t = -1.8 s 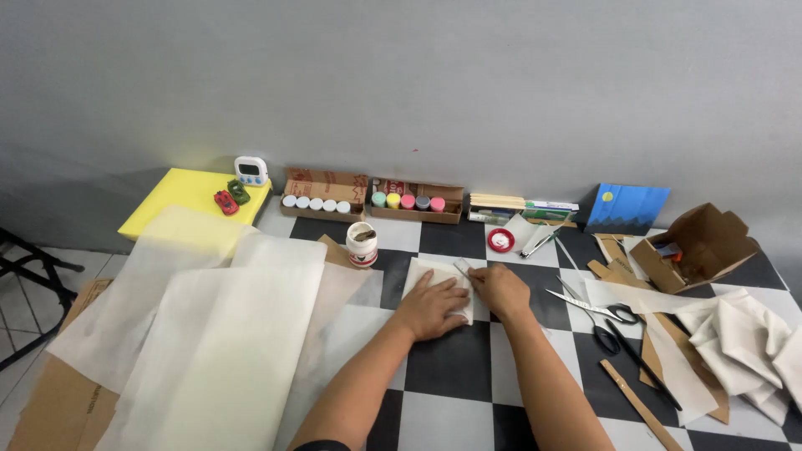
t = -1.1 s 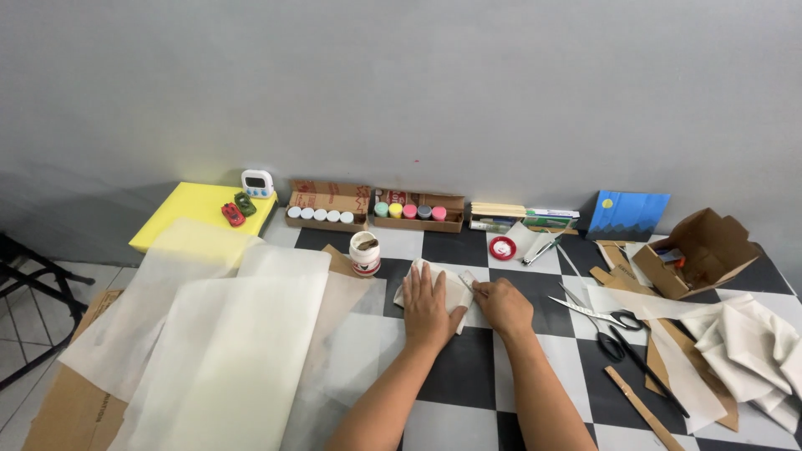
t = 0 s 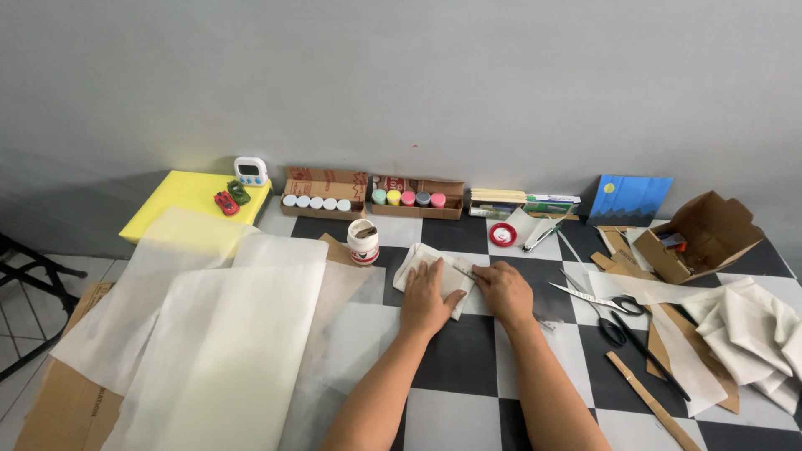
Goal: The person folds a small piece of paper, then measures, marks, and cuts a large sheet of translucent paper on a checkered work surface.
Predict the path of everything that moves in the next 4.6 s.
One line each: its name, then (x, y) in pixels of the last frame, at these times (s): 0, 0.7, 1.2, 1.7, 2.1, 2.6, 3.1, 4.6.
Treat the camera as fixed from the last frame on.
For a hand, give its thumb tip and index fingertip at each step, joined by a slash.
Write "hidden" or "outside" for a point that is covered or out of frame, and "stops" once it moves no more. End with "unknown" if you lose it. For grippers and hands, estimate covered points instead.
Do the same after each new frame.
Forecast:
clear plastic ruler: (541, 321) (539, 314) (540, 312) (473, 269) (464, 277) (478, 262) (542, 316) (488, 276)
left hand: (463, 291)/(440, 261) (404, 277)/(399, 257) (469, 296)/(425, 262) (458, 299)/(423, 262) (459, 302)/(422, 261) (459, 302)/(423, 262) (459, 303)/(423, 264) (462, 297)/(433, 267)
right hand: (479, 280)/(474, 270) (477, 280)/(474, 269) (478, 280)/(476, 271) (483, 276)/(478, 267) (474, 285)/(471, 277) (488, 272)/(487, 263) (480, 275)/(478, 272) (496, 287)/(494, 270)

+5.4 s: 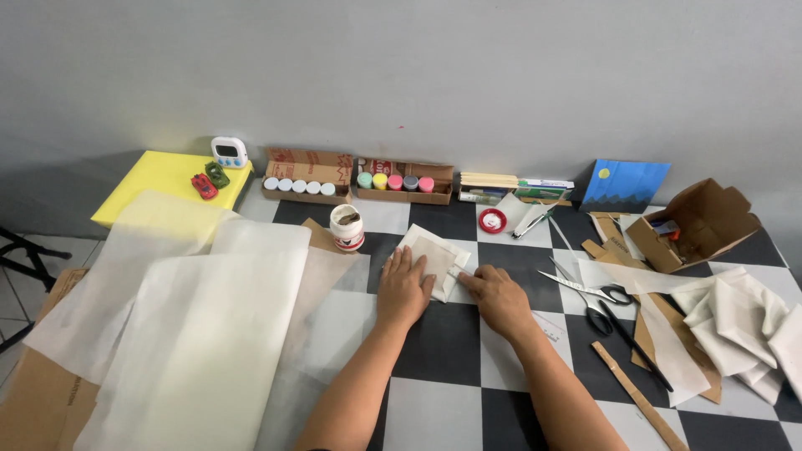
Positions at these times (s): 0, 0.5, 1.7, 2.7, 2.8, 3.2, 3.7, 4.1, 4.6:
small white paper-wrapped square: (431, 261) (431, 263) (432, 264) (432, 262) (432, 263) (429, 261) (431, 268) (438, 275) (435, 281)
clear plastic ruler: (541, 326) (540, 318) (580, 317) (537, 310) (538, 307) (547, 313) (560, 280) (546, 268) (546, 268)
left hand: (434, 276)/(423, 258) (432, 285)/(425, 263) (436, 288)/(423, 261) (450, 293)/(423, 260) (451, 294)/(424, 260) (449, 293)/(427, 261) (452, 297)/(427, 272) (412, 264)/(409, 244) (413, 264)/(410, 250)
right hand: (471, 289)/(462, 282) (474, 290)/(465, 282) (508, 302)/(496, 291) (469, 295)/(459, 292) (470, 291)/(459, 286) (487, 277)/(478, 267) (505, 271)/(499, 265) (473, 275)/(480, 255) (475, 278)/(477, 264)

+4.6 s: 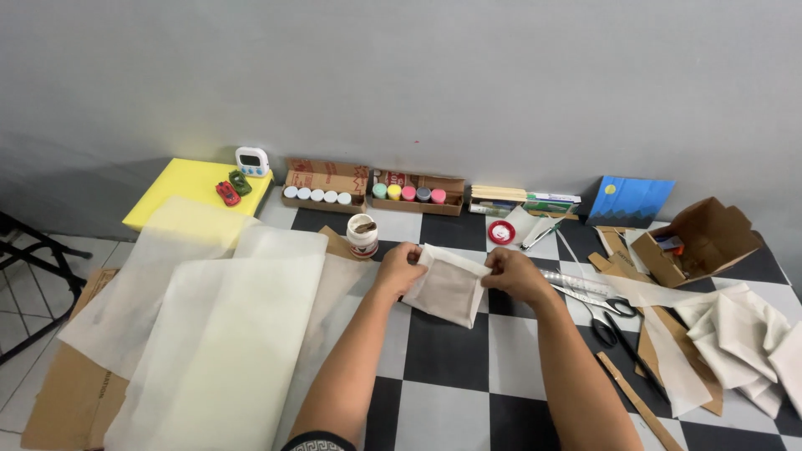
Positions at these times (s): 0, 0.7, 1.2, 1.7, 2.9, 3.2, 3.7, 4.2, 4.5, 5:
small white paper-wrapped square: (446, 286) (450, 269) (450, 268) (452, 272) stops
left hand: (424, 269)/(422, 255) (448, 311)/(429, 284) (440, 287)/(437, 264) (445, 294)/(430, 257) (467, 288)/(449, 246) (454, 292)/(428, 251) (444, 286)/(427, 261) (448, 286)/(430, 260) (446, 286)/(428, 260) (458, 275)/(446, 254)
right hand: (485, 284)/(486, 270) (481, 283)/(484, 291) (490, 281)/(484, 276) (463, 293)/(468, 262) (431, 258)/(439, 234) (426, 257)/(435, 236) (433, 255)/(436, 234) (439, 256)/(452, 229) (436, 263)/(451, 238) (453, 281)/(455, 258)

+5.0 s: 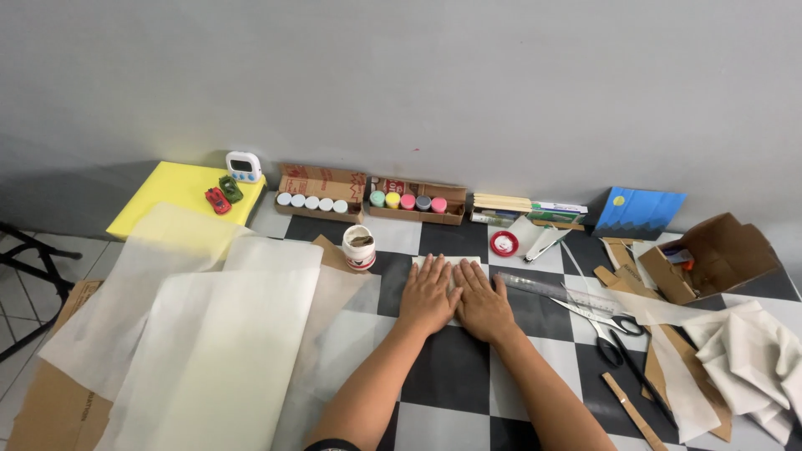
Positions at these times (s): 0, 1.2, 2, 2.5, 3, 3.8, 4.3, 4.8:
small white paper-wrapped square: (447, 288) (455, 256) stops
large rolled sheet of translucent white paper: (227, 348) (227, 348) (227, 348) (227, 348) (241, 352) (265, 361) (282, 346) (278, 341)
left hand: (460, 291)/(448, 267) (427, 281)/(424, 263) (478, 305)/(454, 292) (435, 306)/(422, 280) (318, 341)/(284, 313) (287, 340)/(286, 340) (258, 342)/(234, 327) (238, 347)/(232, 341)
right hand: (454, 296)/(457, 270) (477, 285)/(479, 267) (483, 302)/(457, 279) (417, 343)/(393, 317) (350, 420)/(344, 370) (362, 395)/(359, 357) stops

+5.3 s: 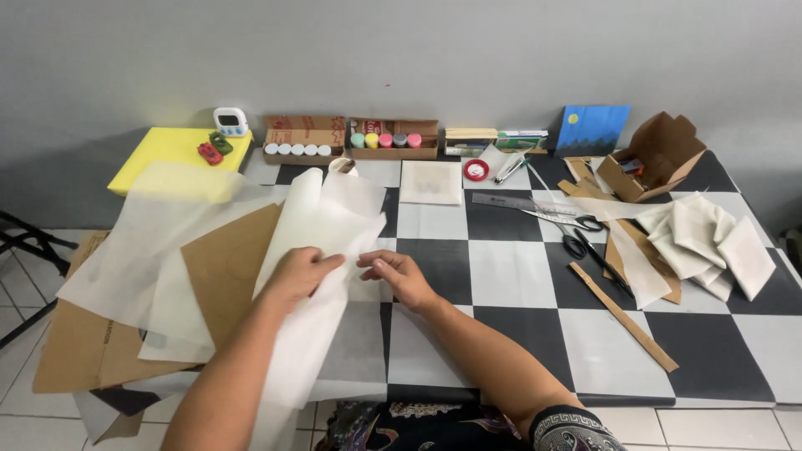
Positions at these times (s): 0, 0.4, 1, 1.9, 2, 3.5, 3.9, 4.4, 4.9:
large rolled sheet of translucent white paper: (313, 282) (320, 305) (328, 289) (320, 286) (322, 281) (353, 277) (360, 271) (361, 272) (370, 271)
left hand: (343, 259)/(325, 275) (345, 244)/(343, 263) (245, 228)/(216, 205) (254, 235)/(236, 212) (295, 236)/(280, 214) (406, 268)/(393, 231) (420, 269)/(410, 232) (419, 268)/(408, 232) (463, 265)/(454, 225)
right hand: (371, 257)/(358, 258) (385, 256)/(386, 252) (471, 230)/(479, 218) (509, 240)/(510, 210) (490, 255)/(495, 223) (543, 226)/(536, 211) (562, 219)/(563, 213) (504, 233)/(511, 212) (528, 229)/(526, 211)

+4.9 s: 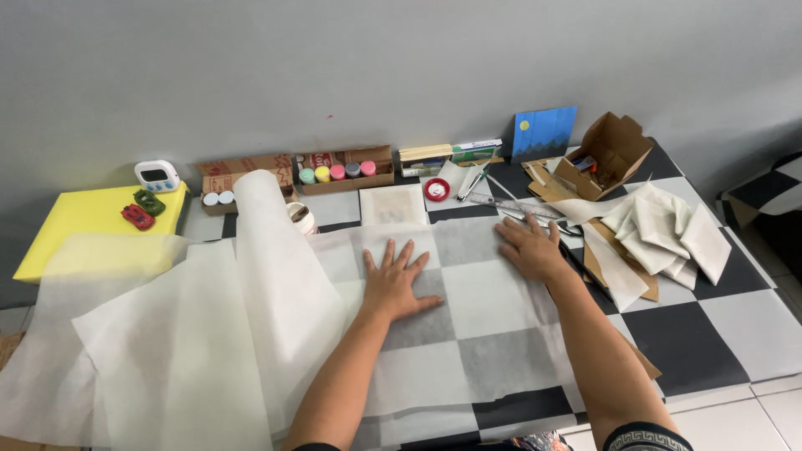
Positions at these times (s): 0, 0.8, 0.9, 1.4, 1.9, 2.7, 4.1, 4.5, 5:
small white paper-wrapped square: (393, 209) (393, 209) (393, 209) (393, 206) (410, 190) (600, 188) (521, 184) stops
left hand: (442, 301)/(426, 256) (440, 295)/(425, 252) (441, 299)/(426, 255) (379, 214)/(358, 212) (389, 209)/(380, 203) (433, 240)/(427, 236) (432, 282)/(413, 257) (408, 273)/(384, 243) (405, 270)/(381, 238)
right hand: (500, 245)/(495, 225) (514, 262)/(517, 259) (515, 262)/(518, 259) (513, 259)/(515, 254) (514, 260)/(514, 252) (603, 220)/(606, 223) (544, 207)/(564, 195) (476, 253)/(476, 229) (508, 242)/(501, 227)

